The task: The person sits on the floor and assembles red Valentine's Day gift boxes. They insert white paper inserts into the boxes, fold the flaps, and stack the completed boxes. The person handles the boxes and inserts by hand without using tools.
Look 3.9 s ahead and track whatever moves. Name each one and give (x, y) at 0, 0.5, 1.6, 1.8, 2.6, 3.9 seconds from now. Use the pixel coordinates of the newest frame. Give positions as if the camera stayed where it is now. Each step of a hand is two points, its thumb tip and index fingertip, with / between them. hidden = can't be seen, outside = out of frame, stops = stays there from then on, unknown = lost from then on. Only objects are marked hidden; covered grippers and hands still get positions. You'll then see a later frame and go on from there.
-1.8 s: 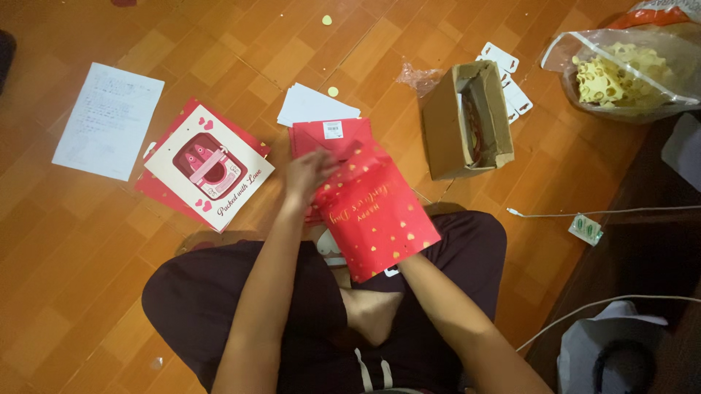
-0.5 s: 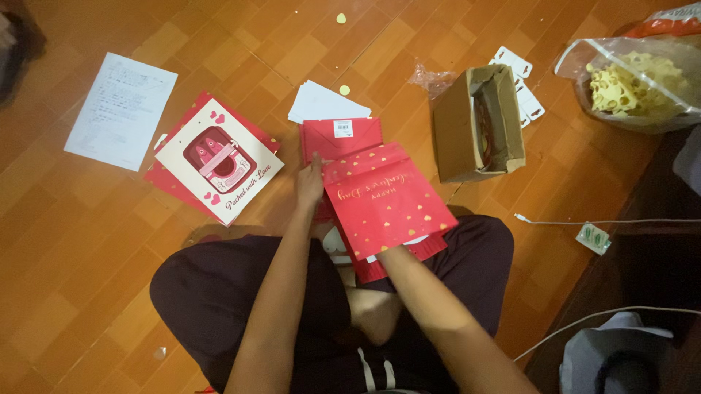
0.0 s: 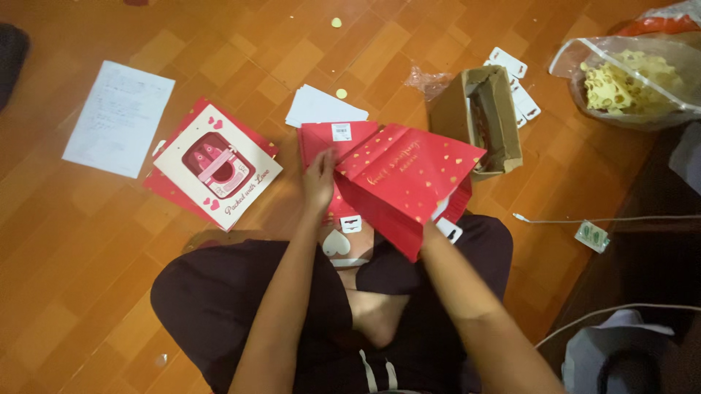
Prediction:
red Valentine's gift bag with gold hearts: (407, 181) (401, 182) (359, 174) (352, 161) (363, 135) (447, 149)
left hand: (330, 154)/(334, 151) (339, 202)/(355, 173) (324, 208)/(329, 162) (323, 193)/(311, 159) (334, 180)/(330, 167) (372, 221)/(341, 190)
right hand: (403, 157)/(379, 158) (412, 162)/(400, 168) (383, 175)/(386, 152) (378, 189)/(382, 169) (397, 155)/(395, 150) (451, 172)/(458, 155)

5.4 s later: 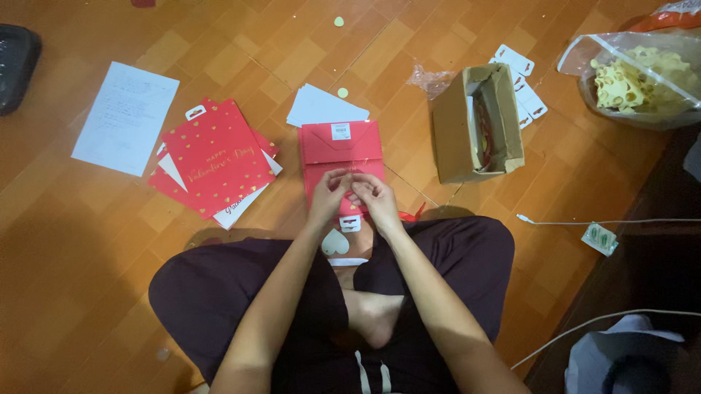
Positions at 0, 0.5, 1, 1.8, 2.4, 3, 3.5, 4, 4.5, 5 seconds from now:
red Valentine's gift bag with gold hearts: (342, 166) (342, 166) (342, 166) (338, 165) (358, 166) (348, 167) (344, 173) (343, 166) (334, 164) (333, 155)
left hand: (350, 177)/(347, 171) (369, 197)/(354, 172) (354, 208)/(354, 195) (345, 194)/(345, 190) (369, 205)/(374, 184) (344, 175)/(351, 151) (330, 163)/(337, 156) (341, 170)/(343, 155) (337, 174)/(342, 162) (339, 193)/(337, 142)
right hand: (356, 185)/(351, 177) (384, 163)/(381, 163) (400, 160)/(400, 157) (380, 179)/(374, 170) (359, 195)/(360, 186) (336, 188)/(341, 178) (418, 152)/(411, 148) (392, 154)/(395, 155) (341, 183)/(359, 166) (358, 104)/(364, 105)

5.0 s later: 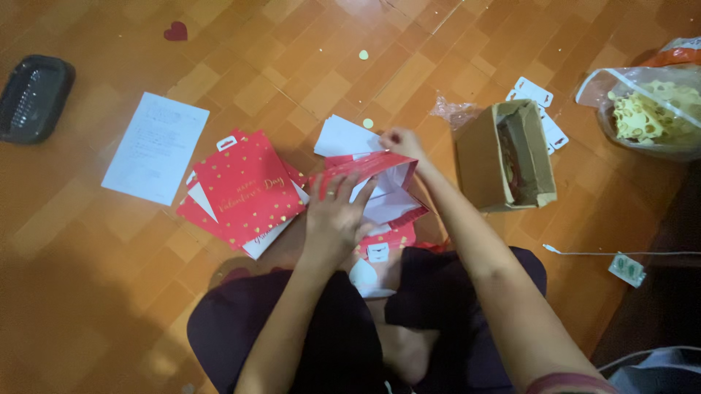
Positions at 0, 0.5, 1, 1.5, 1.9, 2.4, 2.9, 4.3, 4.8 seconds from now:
red Valentine's gift bag with gold hearts: (370, 195) (355, 180) (355, 191) (373, 209) (379, 235) (380, 213) (379, 223) (383, 180) (373, 166)
white paper insert: (349, 138) (344, 140) (371, 109) (439, 147) (382, 228) (379, 214) (367, 219) hidden hidden
left hand: (371, 230)/(371, 181) (361, 228)/(360, 173) (364, 233)/(367, 183) (373, 222)/(372, 179) (341, 240)/(339, 190) (350, 245)/(346, 205) (346, 230)/(336, 195) (349, 204)/(310, 155) (347, 196)/(334, 163)
right hand: (378, 138)/(382, 138) (363, 158)/(374, 133) (390, 120)/(395, 122) (431, 162)/(437, 145) (421, 218)/(416, 212) (379, 181)/(376, 173) (372, 211)/(362, 187) (400, 194)/(404, 168) (396, 190)/(398, 167)

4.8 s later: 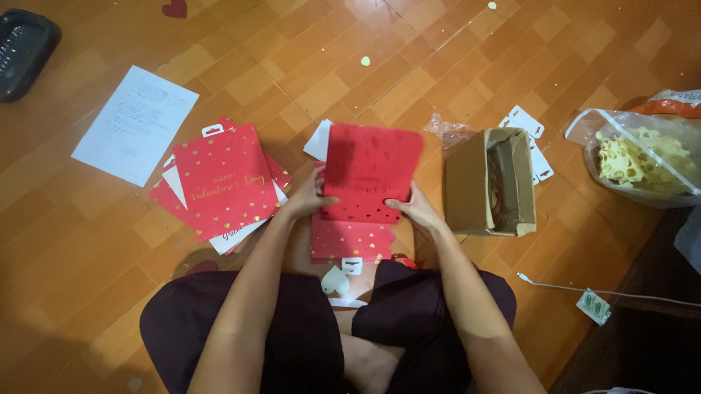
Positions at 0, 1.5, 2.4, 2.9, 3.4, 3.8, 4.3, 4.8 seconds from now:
red Valentine's gift bag with gold hearts: (368, 175) (212, 187) stops
red Valentine's gift bag with gold hearts: (350, 230) (376, 215) (374, 210) (377, 203) (372, 211) (368, 230) (348, 227) (353, 249)
left hand: (338, 200)/(329, 164) (181, 196)/(163, 184) (358, 258)/(358, 246) (362, 231)/(360, 228) (362, 258)/(372, 243) (369, 278)/(381, 256) (317, 210)/(324, 201) (324, 224)/(335, 221)
right hand: (388, 201)/(393, 178) (392, 209)/(394, 198) (401, 208)/(404, 202) (373, 249)/(374, 242) (356, 221)/(361, 217) (336, 232)/(340, 221) (327, 244)/(327, 224) (403, 139)/(399, 137)

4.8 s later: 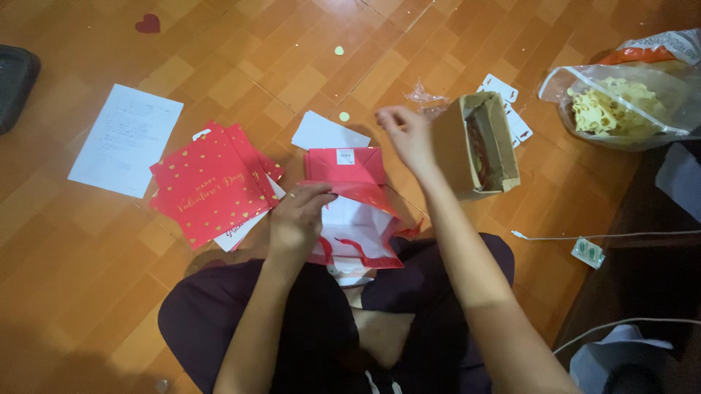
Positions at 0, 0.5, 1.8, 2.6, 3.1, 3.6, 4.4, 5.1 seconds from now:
red Valentine's gift bag with gold hearts: (350, 224) (343, 202) (356, 210) (364, 208) (365, 209) (360, 204) (360, 193) (364, 204)
white paper insert: (329, 134) (324, 133) (367, 100) (364, 199) (359, 227) hidden hidden hidden
left hand: (320, 202)/(330, 197) (319, 198)/(328, 193) (331, 196)/(341, 191) (322, 195)/(335, 174) (333, 216)/(346, 198) (371, 219)/(376, 183) (352, 220)/(348, 182) (361, 200)/(370, 167)
right hand: (383, 115)/(379, 114) (342, 146)/(349, 129) (403, 123)/(402, 118) (400, 207)/(394, 194) (352, 205)/(361, 205) (337, 211)/(334, 190) (343, 207)/(338, 182) (329, 218)/(325, 206)

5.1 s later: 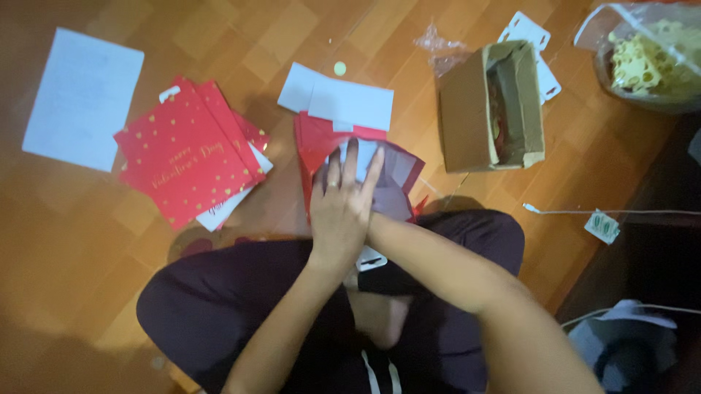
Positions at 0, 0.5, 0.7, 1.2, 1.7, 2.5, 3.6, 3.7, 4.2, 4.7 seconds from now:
red Valentine's gift bag with gold hearts: (367, 186) (372, 193) (371, 179) (358, 168) (355, 147) (417, 328) (371, 141) (348, 131) (218, 163) (221, 159)
left hand: (363, 189)/(376, 149) (354, 216)/(345, 161) (351, 222)/(330, 130) (332, 184)/(316, 136) (334, 172)/(318, 152) (349, 277)/(353, 260) (316, 164)/(311, 154) (290, 153)/(286, 143) (251, 167)/(250, 154) (349, 223)/(350, 198)
right hand: (327, 196)/(322, 181) (407, 212)/(394, 183) (404, 220)/(436, 119) (375, 176)/(379, 147) (374, 172)/(376, 151) (444, 295)/(448, 273) (395, 170)/(394, 153) (389, 166)/(385, 157) (376, 185)/(376, 178) (370, 192)/(371, 183)

